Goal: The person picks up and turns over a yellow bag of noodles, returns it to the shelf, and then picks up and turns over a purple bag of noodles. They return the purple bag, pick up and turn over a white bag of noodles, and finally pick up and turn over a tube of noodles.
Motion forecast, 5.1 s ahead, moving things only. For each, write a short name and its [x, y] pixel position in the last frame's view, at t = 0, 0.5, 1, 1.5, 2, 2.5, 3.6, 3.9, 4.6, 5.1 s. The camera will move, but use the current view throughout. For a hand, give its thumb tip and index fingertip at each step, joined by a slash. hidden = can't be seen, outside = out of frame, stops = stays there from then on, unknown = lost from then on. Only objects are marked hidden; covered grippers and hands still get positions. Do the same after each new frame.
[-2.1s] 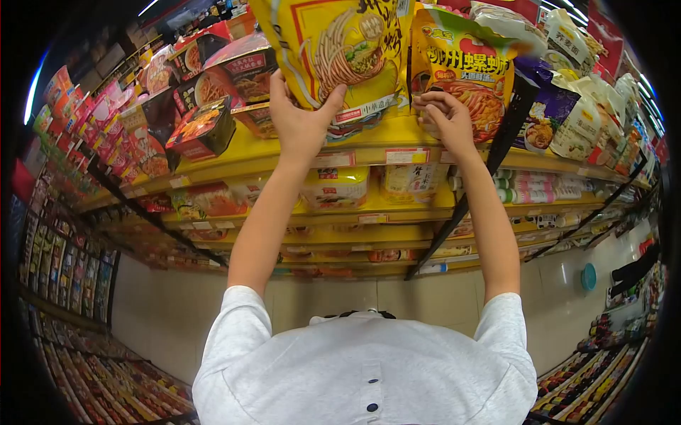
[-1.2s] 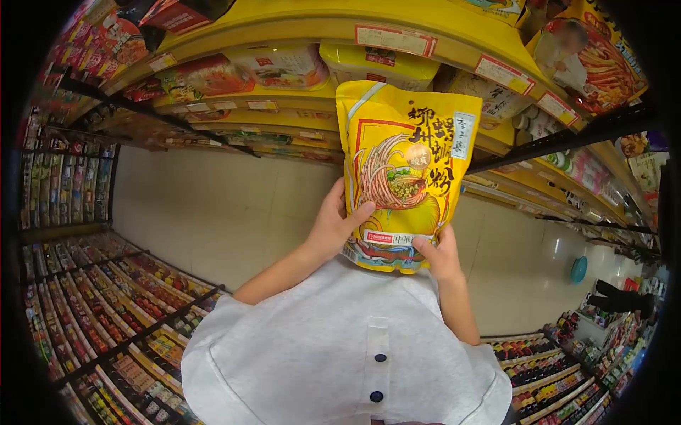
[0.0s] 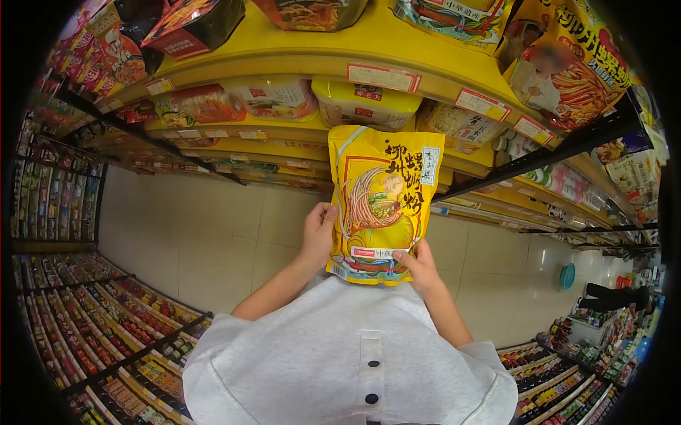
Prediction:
yellow noodle bag with black calligraphy: [381, 204] [379, 203] [383, 204] [399, 206] [411, 204] [411, 214] [387, 217] stops
left hand: [333, 207]/[339, 211] [329, 204]/[335, 209] [333, 205]/[338, 210] [347, 225]/[350, 222] [379, 251]/[369, 212] [386, 253]/[378, 205] unknown
right hand: [394, 255]/[398, 230] [398, 249]/[396, 230] [395, 252]/[399, 232] [410, 247]/[410, 234] [407, 247]/[417, 229] [400, 279]/[424, 231] [404, 260]/[400, 239] [405, 258]/[401, 241] [407, 254]/[404, 241] [415, 251]/[409, 236]

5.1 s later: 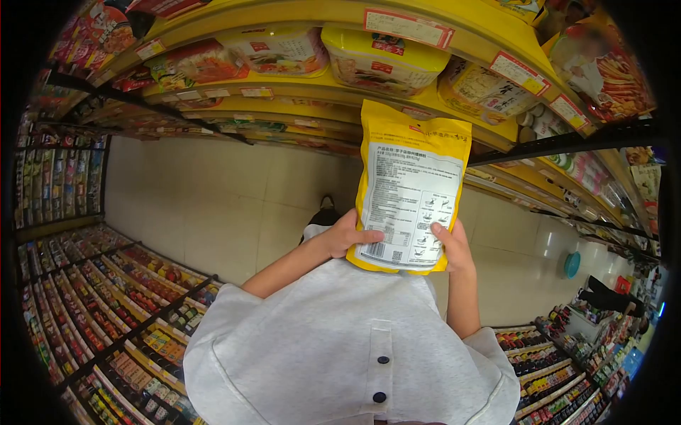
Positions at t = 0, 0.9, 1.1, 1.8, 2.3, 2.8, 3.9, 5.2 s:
yellow noodle bag with black calligraphy: [409, 189] [414, 189] [415, 186] [422, 186] [430, 180] [359, 169] [466, 64] hidden
left hand: [381, 237]/[391, 211] [373, 211]/[385, 208] [380, 221]/[386, 210] [386, 223]/[389, 209] [390, 222]/[368, 176] [338, 214]/[380, 188] [421, 101]/[390, 4] unknown
right hand: [433, 226]/[427, 209] [431, 223]/[431, 205] [430, 223]/[431, 205] [433, 227]/[438, 207] [432, 227]/[441, 206] [369, 262]/[385, 207] [510, 167]/[554, 107] unknown

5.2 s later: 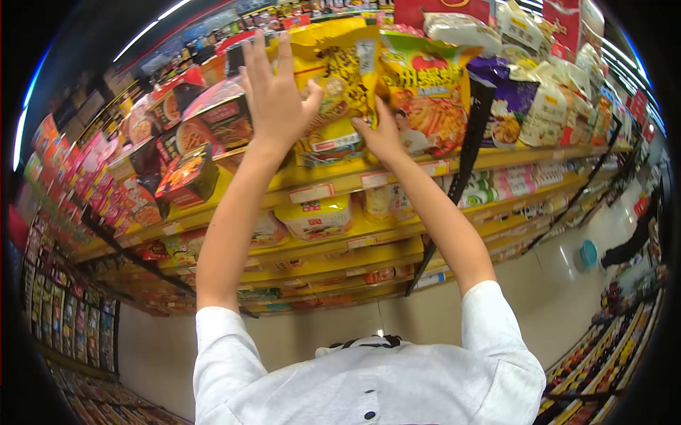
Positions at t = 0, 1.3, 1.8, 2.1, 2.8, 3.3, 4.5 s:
orange-yellow noodle bag with green top: [426, 96] [433, 89] [430, 49] [466, 22] [432, 264] [429, 279] [432, 278]
left hand: [309, 79]/[285, 34] [342, 189]/[354, 170] [343, 167]/[348, 133] [342, 165]/[339, 132] [422, 292]/[415, 271] [412, 287]/[413, 284] [424, 308]/[408, 282]
right hand: [353, 120]/[368, 95] [467, 41]/[462, 39] outside outside [471, 219]/[469, 210] [452, 307]/[448, 289] [451, 302]/[449, 288]

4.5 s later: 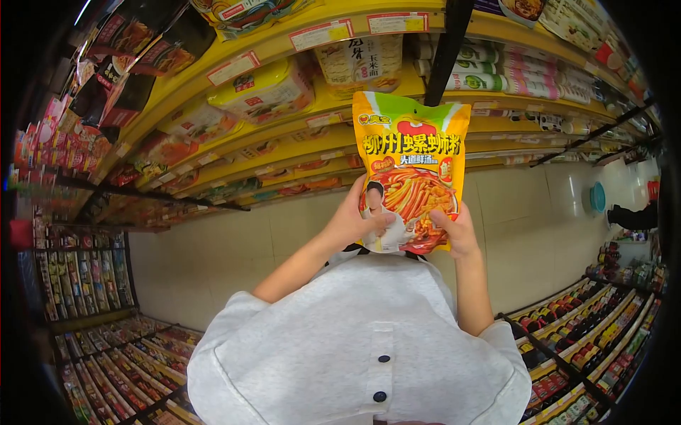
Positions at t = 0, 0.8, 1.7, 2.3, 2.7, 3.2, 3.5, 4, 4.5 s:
orange-yellow noodle bag with green top: [411, 172] [404, 182] [333, 190] [322, 209] [329, 202] [329, 201] [331, 200] [339, 196] [319, 200]
left hand: [392, 215]/[377, 175] [381, 213]/[369, 190] [346, 264]/[321, 197] [283, 242]/[313, 215] [290, 235]/[322, 217] [316, 248]/[317, 224] [316, 250]/[318, 226] [319, 234]/[290, 209] [336, 245]/[330, 216]
right hand: [433, 212]/[433, 190] [429, 239]/[428, 202] [341, 256]/[352, 218] [374, 248]/[372, 218] [374, 253]/[369, 226] [367, 257]/[368, 228] [365, 260]/[366, 229] [361, 243]/[367, 220] [324, 270]/[334, 233]

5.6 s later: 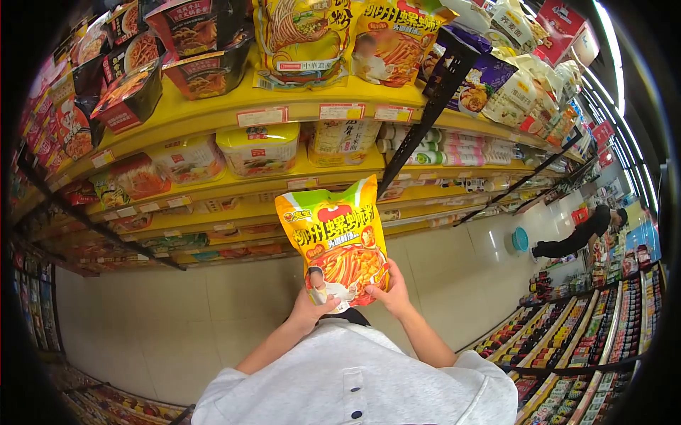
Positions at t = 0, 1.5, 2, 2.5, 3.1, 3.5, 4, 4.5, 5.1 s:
orange-yellow noodle bag with green top: [338, 246] [401, 40] stops
purple noodle bag: [479, 85] [479, 85] [479, 85] [479, 85] [475, 78] [472, 77] [469, 77] [491, 89] [484, 190]
left hand: [339, 302]/[327, 276] [384, 66]/[390, 33] [326, 246]/[331, 229] [324, 288]/[327, 280] [409, 285]/[408, 277] [419, 274]/[417, 269] [414, 286]/[412, 283] [414, 283]/[412, 280] [433, 222]/[423, 216]
right hand: [367, 286]/[379, 259] [415, 72]/[442, 56] [391, 268]/[392, 264] [443, 199]/[441, 198] [488, 104]/[502, 94] [488, 101]/[492, 90] [487, 103]/[485, 83] [502, 110]/[515, 101] [497, 203]/[494, 186]

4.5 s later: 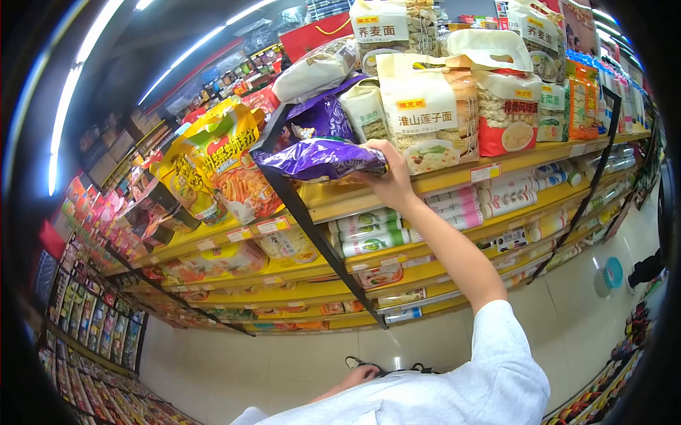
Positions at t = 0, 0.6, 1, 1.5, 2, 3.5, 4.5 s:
purple noodle bag: [321, 159] [374, 285] [382, 323] [388, 312] [391, 313] stops
left hand: [375, 374]/[377, 371] [337, 320]/[346, 311] [346, 349]/[362, 336] [360, 343]/[371, 334] [373, 350]/[370, 332] stops
right hand: [355, 172]/[366, 147] [392, 301]/[405, 275] [403, 333]/[405, 315] [413, 336]/[419, 308] [421, 336]/[429, 307] [424, 331]/[427, 307] [428, 332]/[424, 314]

